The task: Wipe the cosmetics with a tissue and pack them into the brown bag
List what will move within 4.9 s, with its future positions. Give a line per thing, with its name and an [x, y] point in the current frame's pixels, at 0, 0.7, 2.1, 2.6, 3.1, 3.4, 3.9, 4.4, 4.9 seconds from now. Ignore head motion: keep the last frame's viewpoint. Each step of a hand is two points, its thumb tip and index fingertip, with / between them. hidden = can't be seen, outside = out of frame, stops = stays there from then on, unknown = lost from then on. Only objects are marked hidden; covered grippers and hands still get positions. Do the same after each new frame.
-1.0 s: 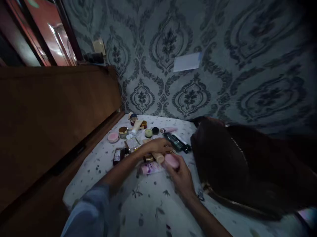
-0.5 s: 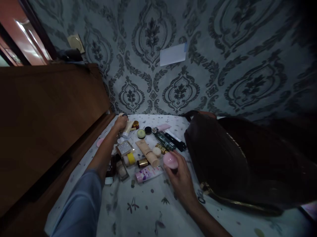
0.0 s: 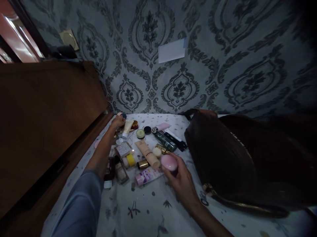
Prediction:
red jar with rose-gold lid: hidden [144, 140] [168, 161] [169, 160] [169, 160] [171, 158] [187, 155] [186, 155] [187, 158]
round pink jar: [169, 163] [165, 167] hidden hidden hidden hidden [172, 170] stops
right hand: [163, 165]/[168, 153] [158, 171]/[164, 154] [158, 167]/[167, 154] [160, 167]/[168, 154] [160, 167]/[169, 153] [163, 166]/[171, 153] [179, 160]/[185, 152] stops

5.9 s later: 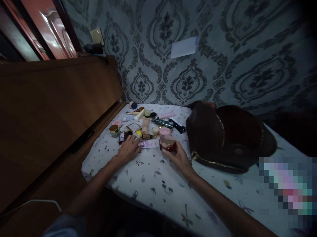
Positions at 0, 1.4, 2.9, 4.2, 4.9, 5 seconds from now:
red jar with rose-gold lid: [167, 143] [169, 155] [164, 154] stops
white tissue: hidden [166, 153] [155, 146] [160, 148] [156, 150] [155, 151]
left hand: [140, 146]/[142, 139] [169, 153]/[169, 149] [158, 142]/[157, 144] [165, 150]/[165, 146] [164, 160]/[158, 148] [163, 160]/[158, 147]
right hand: [163, 149]/[167, 142] [161, 158]/[164, 153] [159, 161]/[164, 152] [160, 162]/[164, 151] [158, 162]/[161, 150] [158, 162]/[160, 150]

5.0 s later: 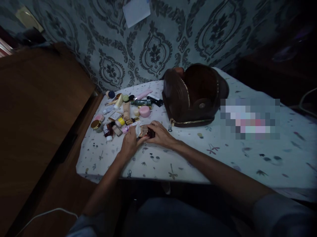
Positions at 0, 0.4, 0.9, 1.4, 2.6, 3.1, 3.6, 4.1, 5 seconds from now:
red jar with rose-gold lid: [147, 132] [146, 133] [149, 133] [150, 133] [147, 139] [147, 139] [148, 134] [149, 133] [145, 133]
left hand: [147, 136]/[139, 127] [143, 136]/[138, 130] [146, 141]/[146, 130] [148, 128]/[146, 128] [141, 133]/[142, 131] [138, 133]/[140, 131] [140, 131]/[141, 128] [142, 138]/[146, 132] [138, 134]/[142, 129]
right hand: [143, 140]/[143, 129] [144, 141]/[144, 130] [145, 140]/[145, 130] [144, 143]/[144, 117] [146, 134]/[140, 131] [145, 142]/[139, 131] [147, 132]/[142, 124] [148, 129]/[143, 126] [148, 131]/[142, 122]

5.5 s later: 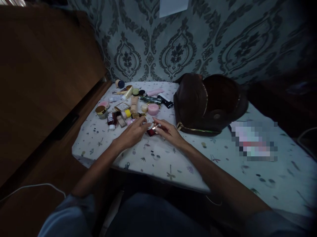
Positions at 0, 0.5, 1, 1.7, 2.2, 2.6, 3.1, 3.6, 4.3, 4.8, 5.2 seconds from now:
red jar with rose-gold lid: [152, 129] [153, 126] [154, 125] [155, 131] [154, 132] [155, 133] [158, 135] [155, 134] [154, 130] [153, 129] [155, 133]
white tissue: [148, 122] [148, 129] [146, 127] [148, 127] [145, 129] [147, 127] [150, 134] [146, 130] [149, 132] [144, 130] [146, 130]
left hand: [146, 128]/[153, 126] [145, 134]/[154, 129] [145, 128]/[151, 122] [146, 132]/[154, 128] [143, 133]/[150, 127] [146, 130]/[153, 126] [144, 137]/[155, 132] [144, 135]/[152, 130] [144, 139]/[155, 134] [144, 134]/[149, 128] [145, 134]/[152, 128]
right hand: [155, 128]/[151, 118] [156, 123]/[152, 116] [156, 130]/[154, 117] [156, 125]/[153, 124] [156, 130]/[151, 121] [155, 128]/[151, 124] [155, 125]/[153, 128] [157, 131]/[150, 123] [155, 125]/[153, 125] [155, 131]/[152, 120] [155, 127]/[153, 127]

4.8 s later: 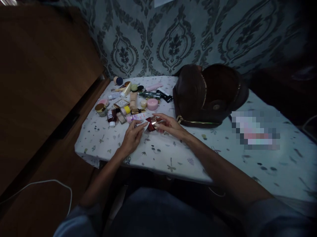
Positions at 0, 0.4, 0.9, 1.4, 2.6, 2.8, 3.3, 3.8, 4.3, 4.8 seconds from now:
white tissue: [143, 124] [146, 125] [146, 127] [147, 124] [149, 124] [151, 125] [149, 126] [148, 123] [148, 125] [153, 127]
left hand: [143, 129]/[149, 123] [144, 129]/[151, 123] [145, 132]/[153, 126] [144, 129]/[152, 123] [146, 128]/[154, 122] [146, 131]/[158, 125] [145, 132]/[156, 125] [147, 127]/[155, 121] [145, 130]/[156, 123] [151, 134]/[160, 128]
right hand: [155, 125]/[151, 115] [154, 121]/[153, 122] [156, 119]/[152, 116] [154, 124]/[151, 115] [154, 121]/[151, 116] [156, 119]/[153, 117] [159, 116]/[155, 115] [156, 120]/[154, 117] [157, 116]/[158, 123] [157, 115]/[159, 123]

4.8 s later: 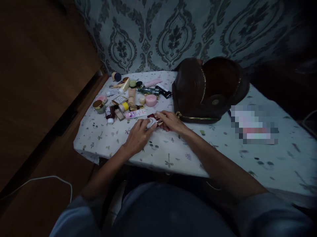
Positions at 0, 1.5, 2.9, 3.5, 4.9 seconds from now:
red jar with rose-gold lid: [156, 120] [154, 118] [146, 125] [151, 123] [227, 57]
white tissue: [151, 123] [148, 120] [136, 128] hidden [165, 117]
left hand: [148, 130]/[157, 124] [150, 126]/[154, 118] [138, 119]/[139, 126] [148, 120]/[146, 120] [168, 109]/[168, 111]
right hand: [155, 111]/[157, 119] [159, 112]/[154, 114] [148, 130]/[146, 117] [149, 129]/[150, 114] [217, 67]/[238, 47]

